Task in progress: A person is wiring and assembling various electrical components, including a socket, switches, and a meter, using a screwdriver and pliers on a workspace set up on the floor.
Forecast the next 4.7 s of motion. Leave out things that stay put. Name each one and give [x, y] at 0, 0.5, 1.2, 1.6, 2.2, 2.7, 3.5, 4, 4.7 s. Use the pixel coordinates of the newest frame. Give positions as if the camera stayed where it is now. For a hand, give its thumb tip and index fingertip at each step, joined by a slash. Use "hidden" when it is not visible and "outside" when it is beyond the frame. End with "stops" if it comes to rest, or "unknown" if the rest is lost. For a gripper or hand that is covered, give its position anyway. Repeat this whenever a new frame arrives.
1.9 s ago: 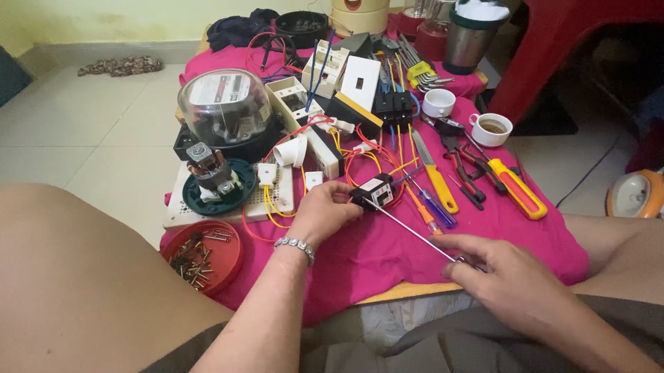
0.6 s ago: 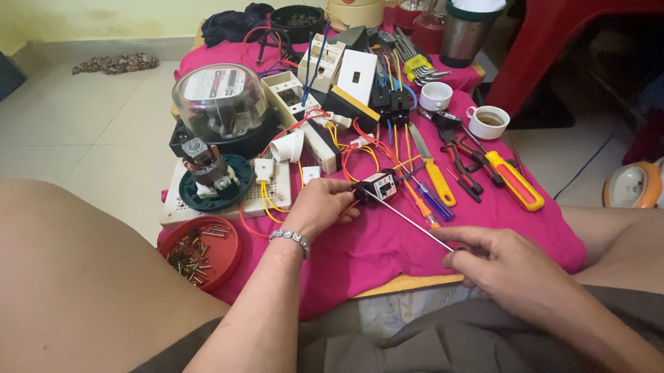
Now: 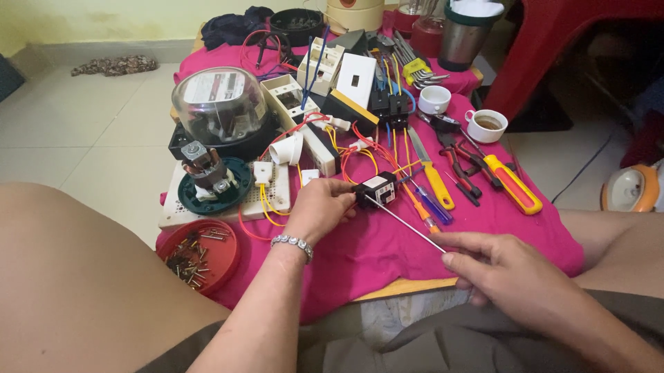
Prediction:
long screwdriver with red handle: [436, 246] [435, 251] [434, 254] stops
left hand: [349, 200]/[355, 196] [348, 199]/[354, 193] [347, 201]/[352, 191] [347, 201]/[349, 192] [347, 201]/[350, 193] [346, 200]/[350, 192] [349, 205]/[348, 193] [355, 208]/[354, 192] [362, 205]/[354, 198]
right hand: [450, 261]/[432, 245] [439, 264]/[434, 257] [441, 274]/[436, 262] [441, 275]/[436, 265] [438, 275]/[436, 261] [435, 273]/[434, 256] [438, 269]/[426, 251] [438, 270]/[430, 254] [437, 276]/[428, 257]

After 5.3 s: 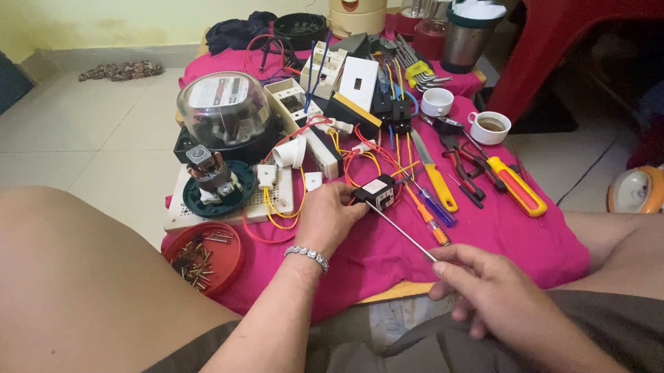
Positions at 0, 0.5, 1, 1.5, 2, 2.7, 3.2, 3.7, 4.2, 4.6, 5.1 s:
long screwdriver with red handle: [432, 257] [432, 256] [434, 257] [432, 257] [436, 259] [433, 258] [436, 257] [438, 257] [433, 254] [436, 255] [428, 206]
left hand: [361, 208]/[353, 198] [362, 206]/[353, 199] [362, 210]/[353, 199] [361, 208]/[355, 197] [360, 207]/[354, 195] [358, 212]/[353, 190] [349, 218]/[354, 193] [349, 212]/[354, 200] [344, 210]/[350, 205] [343, 212]/[349, 210] [350, 214]/[352, 210]
right hand: [443, 269]/[431, 263] [445, 263]/[430, 259] [438, 266]/[428, 263] [444, 262]/[426, 263] [450, 252]/[433, 282] [444, 251]/[429, 275] [445, 250]/[426, 264] [448, 248]/[435, 279] [447, 263]/[433, 266] [452, 270]/[435, 261] [426, 229]/[417, 226]

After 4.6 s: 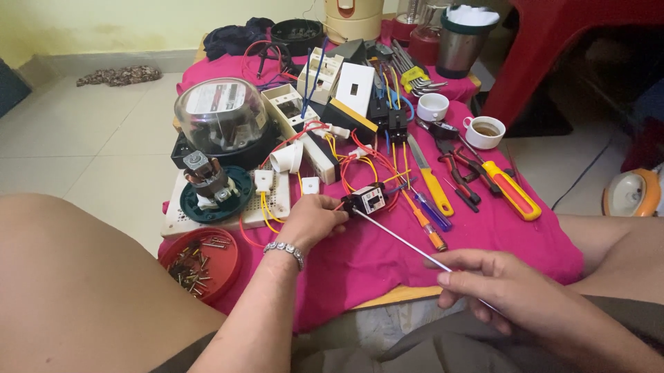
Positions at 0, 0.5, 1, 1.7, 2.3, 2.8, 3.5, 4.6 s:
long screwdriver with red handle: [433, 261] [425, 211] [415, 192] [413, 194] [423, 186] [422, 193] [425, 196] [452, 192]
small black circuit breaker with white label: [366, 201] [373, 203] [380, 209] [370, 206] [369, 197] [377, 201] [381, 201] [407, 184]
left hand: [341, 217]/[346, 216] [347, 219]/[350, 216] [357, 226]/[357, 217] [346, 217]/[345, 209] [346, 219]/[349, 215] [352, 223]/[354, 211] [356, 220]/[356, 203] [371, 177]/[371, 192]
right hand: [449, 276]/[433, 267] [423, 235]/[414, 232] [398, 192]/[405, 199] [387, 195]/[403, 198] [390, 188]/[408, 188] [386, 193]/[408, 195] [392, 191]/[413, 201] [425, 176]/[442, 191]

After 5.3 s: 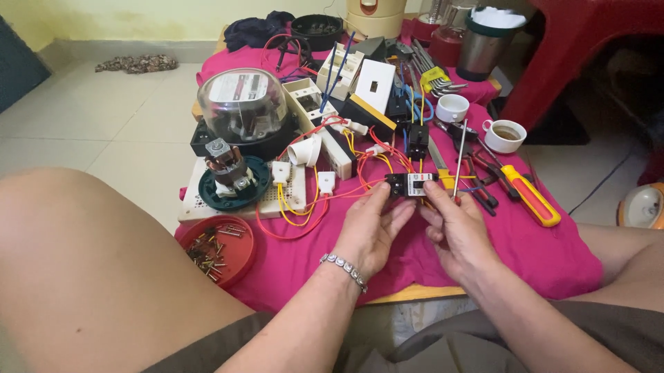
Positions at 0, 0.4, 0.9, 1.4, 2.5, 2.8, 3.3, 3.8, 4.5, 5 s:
long screwdriver with red handle: [455, 192] [444, 190] [427, 205] [422, 230] [425, 245] stops
small black circuit breaker with white label: [411, 184] [381, 170] [354, 170] [353, 168] [345, 167] stops
left hand: [385, 182]/[386, 184] [353, 169]/[358, 169] [329, 172]/[334, 175] [326, 176]/[335, 176] [320, 174]/[331, 170] stops
right hand: [425, 178]/[444, 193] [421, 185]/[430, 195] [427, 226]/[424, 215] [432, 253]/[422, 233] [436, 272]/[427, 250] stops

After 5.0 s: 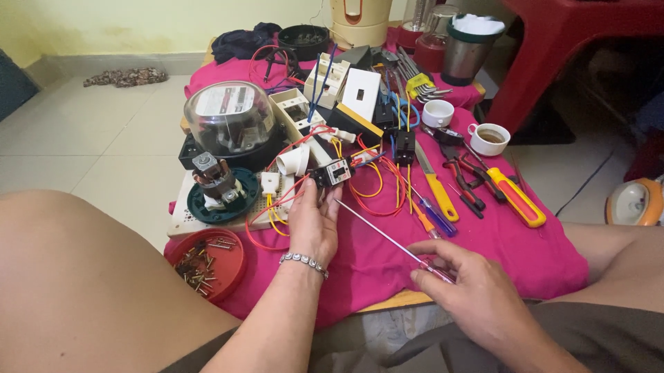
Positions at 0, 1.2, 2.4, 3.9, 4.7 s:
small black circuit breaker with white label: [332, 174] [332, 175] [331, 174] [345, 174] [352, 174]
left hand: [307, 182]/[317, 177] [306, 183]/[316, 178] [304, 183]/[317, 179] [318, 183]/[325, 176] [326, 180]/[334, 178]
right hand: [418, 279]/[412, 259] [422, 278]/[415, 257] [420, 272]/[418, 254] [414, 268]/[411, 253] [430, 249]/[405, 255]

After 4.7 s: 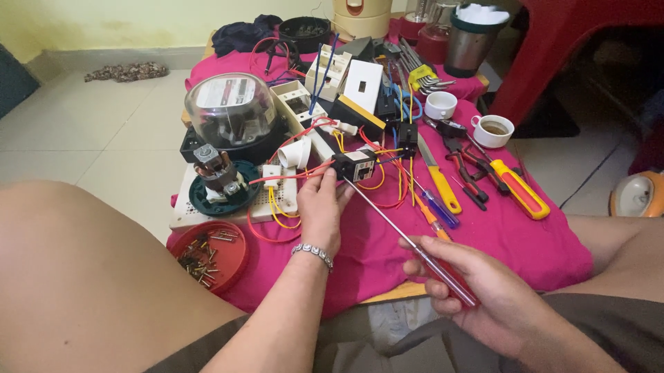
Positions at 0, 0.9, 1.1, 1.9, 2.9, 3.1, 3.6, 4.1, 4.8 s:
left hand: [328, 172]/[337, 170] [331, 170]/[338, 165] [329, 171]/[337, 166] [327, 171]/[336, 166] [330, 170]/[336, 162] [329, 169]/[338, 162] [328, 168]/[337, 162] [328, 167]/[338, 164] [336, 165]/[333, 147]
right hand: [433, 240]/[408, 247] [420, 247]/[406, 255] [430, 237]/[401, 251] [415, 248]/[405, 246] [429, 237]/[406, 249] [413, 252]/[403, 242] [431, 237]/[411, 246] [419, 243]/[396, 241] [410, 252]/[393, 239]

